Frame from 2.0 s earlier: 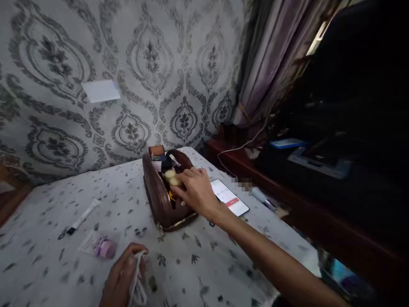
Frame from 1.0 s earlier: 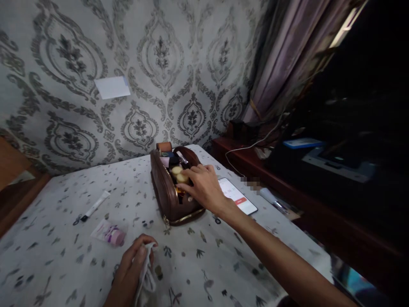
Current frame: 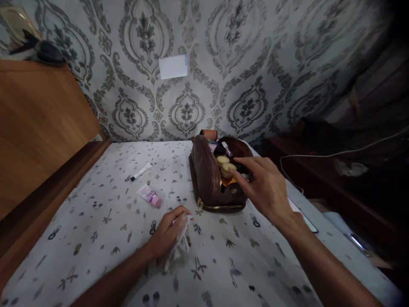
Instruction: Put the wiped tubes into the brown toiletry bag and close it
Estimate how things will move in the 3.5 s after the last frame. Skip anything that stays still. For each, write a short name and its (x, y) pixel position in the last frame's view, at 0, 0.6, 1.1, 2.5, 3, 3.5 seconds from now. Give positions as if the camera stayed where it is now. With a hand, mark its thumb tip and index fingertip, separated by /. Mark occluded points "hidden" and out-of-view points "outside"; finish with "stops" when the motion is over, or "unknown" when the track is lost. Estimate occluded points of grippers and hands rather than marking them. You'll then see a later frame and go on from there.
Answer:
pink and white cartoon tube: (150, 196) (150, 196) (156, 202) (152, 194) (152, 197) (154, 206)
white wiping cloth: (179, 241) (150, 201) (149, 199) hidden hidden hidden
left hand: (187, 211)/(191, 221) (155, 187)/(156, 192) (156, 193)/(153, 192) unknown
right hand: (230, 166)/(230, 162) (167, 218)/(161, 206) (157, 217)/(156, 206) (155, 205)/(156, 196) (158, 202)/(152, 193) (145, 230)/(157, 223)

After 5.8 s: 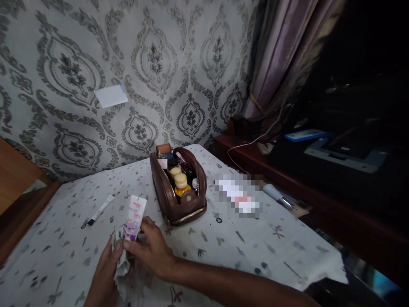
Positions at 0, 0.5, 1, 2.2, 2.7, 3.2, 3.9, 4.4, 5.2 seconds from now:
pink and white cartoon tube: (134, 218) (141, 217) (154, 229) (222, 176) (204, 222) (203, 213) (174, 165) (172, 175) (173, 180)
white wiping cloth: (121, 263) (124, 256) (142, 259) (165, 213) hidden hidden (157, 225) (157, 228) (157, 229)
left hand: (123, 243)/(122, 240) (135, 246)/(129, 228) (153, 242)/(153, 240) (175, 215)/(171, 199) unknown
right hand: (122, 245)/(126, 235) (130, 242)/(133, 231) (148, 251)/(150, 236) (230, 167)/(232, 176) (216, 226)/(210, 198) (220, 233)/(216, 205) (175, 162)/(171, 159) (171, 174)/(168, 170) (176, 173)/(170, 173)

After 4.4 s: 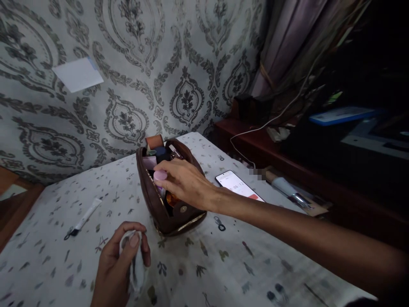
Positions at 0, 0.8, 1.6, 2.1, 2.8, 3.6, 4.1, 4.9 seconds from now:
slim white tube with black cap: (87, 217) (87, 217) (87, 217) (87, 217) (106, 264) (108, 268) (102, 285) (99, 273)
white wiping cloth: (135, 263) (138, 260) (54, 227) (80, 227) (98, 260) (99, 267) (82, 264) outside
left hand: (142, 226)/(142, 231) (143, 228)/(145, 233) (59, 216)/(67, 213) (86, 224)/(86, 214) (99, 252)/(97, 228) (99, 254)/(103, 231) (87, 247)/(92, 259) (90, 262)/(106, 242)
right hand: (156, 180)/(154, 174) (164, 177)/(157, 178) (179, 222)/(174, 219) (124, 279)/(115, 270) (106, 304)/(99, 268) (110, 298)/(123, 278) outside/(119, 279) (101, 305)/(109, 294)

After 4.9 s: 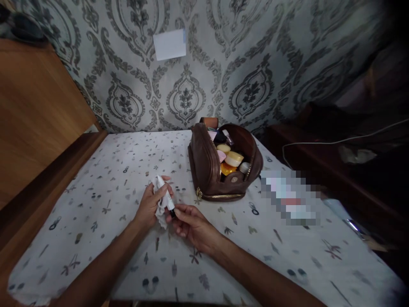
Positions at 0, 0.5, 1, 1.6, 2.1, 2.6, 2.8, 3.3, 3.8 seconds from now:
slim white tube with black cap: (166, 195) (174, 191) (188, 194) (248, 134) (235, 129) (231, 131) (231, 132) (235, 139) (233, 136)
white wiping cloth: (160, 211) (170, 209) (175, 219) (175, 209) (175, 209) (177, 212) (176, 212) (164, 206) (168, 210)
left hand: (168, 183)/(167, 181) (182, 195)/(180, 197) (185, 203)/(178, 211) (191, 205)/(185, 205) (189, 206)/(185, 211) (189, 209)/(187, 213) (188, 210)/(187, 213) (176, 188)/(173, 195) (179, 192)/(177, 199)
right hand: (172, 210)/(167, 211) (175, 206)/(174, 207) (185, 201)/(180, 200) (234, 128)/(239, 140) (234, 145)/(233, 140) (232, 144)/(227, 139) (233, 141)/(227, 138) (241, 138)/(241, 139) (234, 143)/(234, 136)

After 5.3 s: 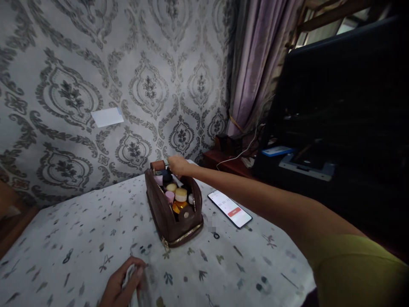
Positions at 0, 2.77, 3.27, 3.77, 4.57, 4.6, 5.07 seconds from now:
left hand: (143, 260)/(143, 275) (167, 165)/(170, 168) unknown
right hand: (170, 168)/(167, 168) (187, 163)/(184, 166) (185, 167)/(182, 170) (184, 169)/(181, 170) stops

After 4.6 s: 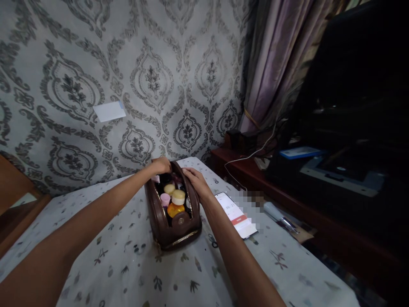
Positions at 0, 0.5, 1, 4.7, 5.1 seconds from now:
left hand: (170, 172)/(172, 172) (176, 182)/(176, 177) (178, 184)/(175, 180) (162, 155)/(157, 154) (159, 157)/(152, 153)
right hand: (182, 169)/(180, 170) (181, 170)/(180, 170) (181, 170)/(180, 170) (178, 172)/(173, 169) (172, 164)/(169, 160)

